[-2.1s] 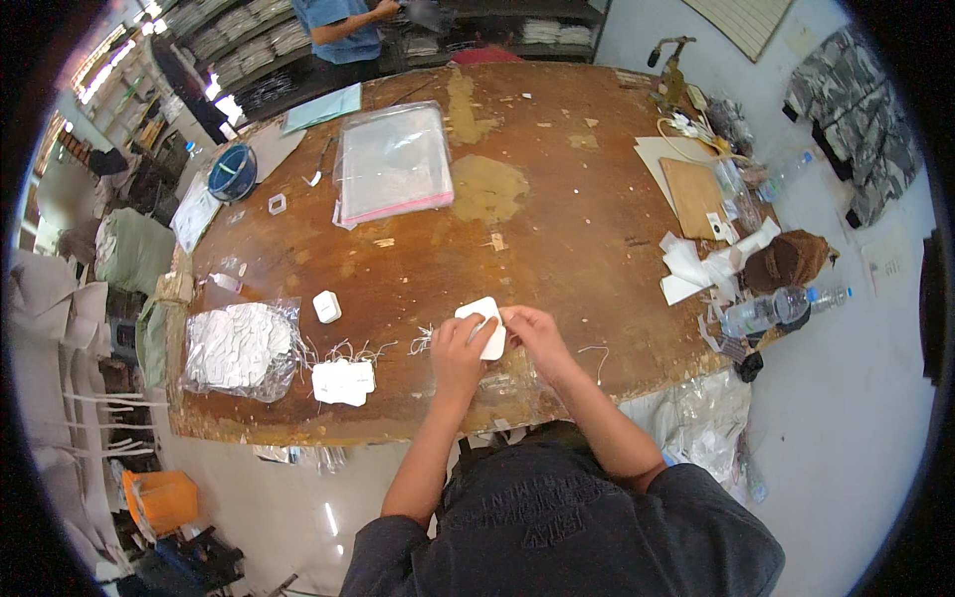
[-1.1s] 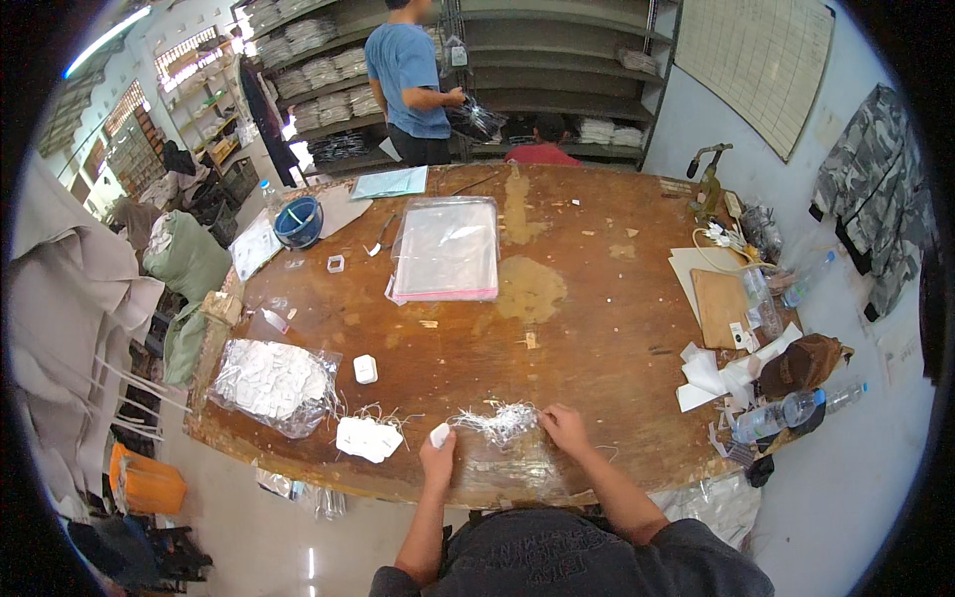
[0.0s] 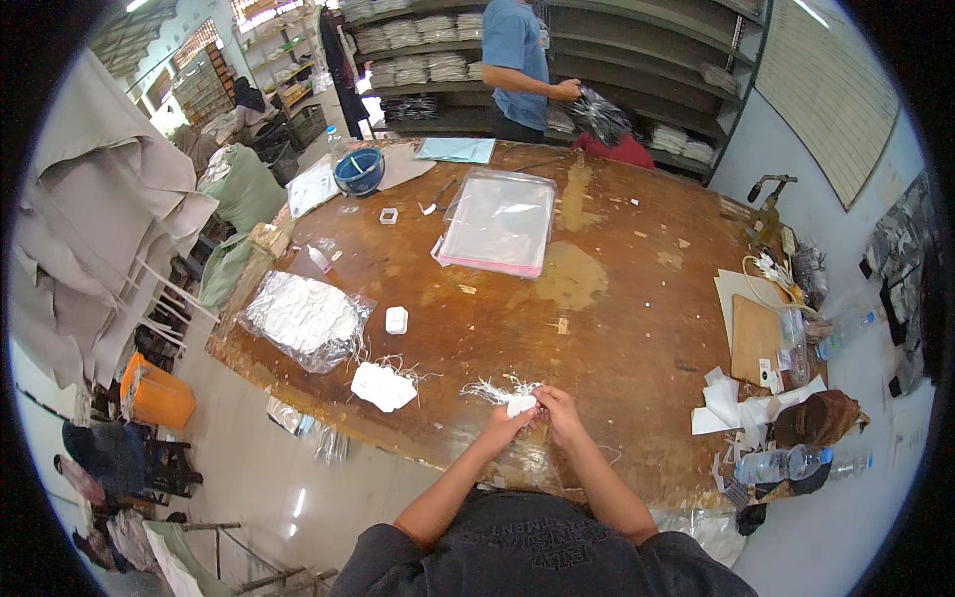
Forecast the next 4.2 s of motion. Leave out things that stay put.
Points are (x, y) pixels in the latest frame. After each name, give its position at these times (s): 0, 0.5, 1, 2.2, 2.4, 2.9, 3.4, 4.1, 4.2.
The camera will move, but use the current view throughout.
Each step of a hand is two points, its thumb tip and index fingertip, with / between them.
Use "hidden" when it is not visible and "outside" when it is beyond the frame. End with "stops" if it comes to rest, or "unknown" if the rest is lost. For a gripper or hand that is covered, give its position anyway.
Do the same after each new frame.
small stack of white tags: (521, 404) (507, 410) (460, 336) (449, 359) (447, 354) (440, 352) (372, 380) (411, 375) (413, 374)
white tag string: (536, 394) (564, 377) (474, 337) (464, 353) (461, 345) (458, 349) hidden hidden hidden
white tag string: hidden hidden hidden hidden hidden hidden (537, 397) (542, 358) (541, 354)
left hand: (532, 409)/(536, 408) (516, 413)/(522, 413) (467, 338)/(467, 328) (449, 370)/(457, 354) (450, 367)/(453, 351) (444, 369)/(453, 356) (383, 376)/(381, 373) (410, 370)/(411, 365) (412, 368)/(414, 362)
right hand: (538, 391)/(534, 394) (578, 359)/(574, 363) (478, 340)/(484, 342) (464, 348)/(459, 352) (464, 348)/(457, 349) (460, 351)/(458, 356) (533, 396)/(545, 392) (540, 358)/(544, 355) (539, 357)/(543, 352)

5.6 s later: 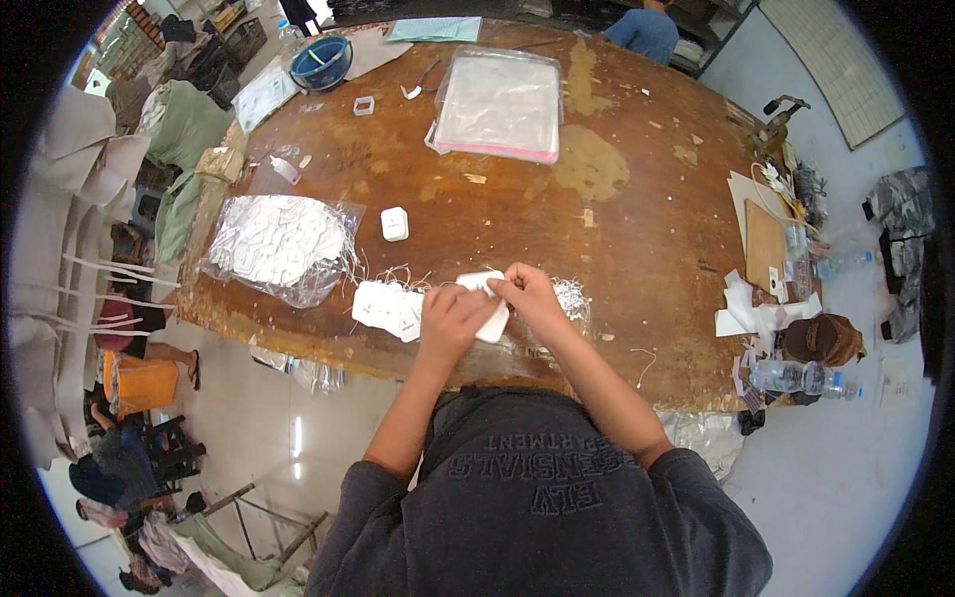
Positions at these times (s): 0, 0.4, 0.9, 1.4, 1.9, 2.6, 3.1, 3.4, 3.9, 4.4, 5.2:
small stack of white tags: (485, 303) (366, 320) (407, 342) (428, 319) (446, 305) (435, 300) (444, 300) (434, 318) (388, 326) (407, 325) (465, 314)
white tag string: hidden (488, 298) (463, 287) (467, 317) (469, 288) (459, 281) (464, 284) (487, 274) (399, 276) hidden hidden
white tag string: hidden hidden hidden hidden hidden hidden hidden hidden hidden (528, 282) (490, 293)
left hand: (482, 313)/(494, 298) (375, 312)/(368, 313) (413, 334)/(411, 327) (422, 308)/(422, 302) (451, 303)/(449, 293) (450, 298)/(440, 288) (445, 316)/(450, 294) (440, 322)/(430, 308) (399, 321)/(387, 316) (417, 322)/(410, 315) (482, 315)/(483, 309)
right hand: (495, 281)/(492, 288) (490, 293)/(495, 289) (479, 293)/(472, 292) (484, 325)/(487, 322) (472, 292)/(472, 289) (459, 283)/(462, 280) (461, 288)/(464, 294) (511, 246)/(512, 258) (517, 284)/(518, 279) (533, 283)/(535, 275) (497, 298)/(497, 285)

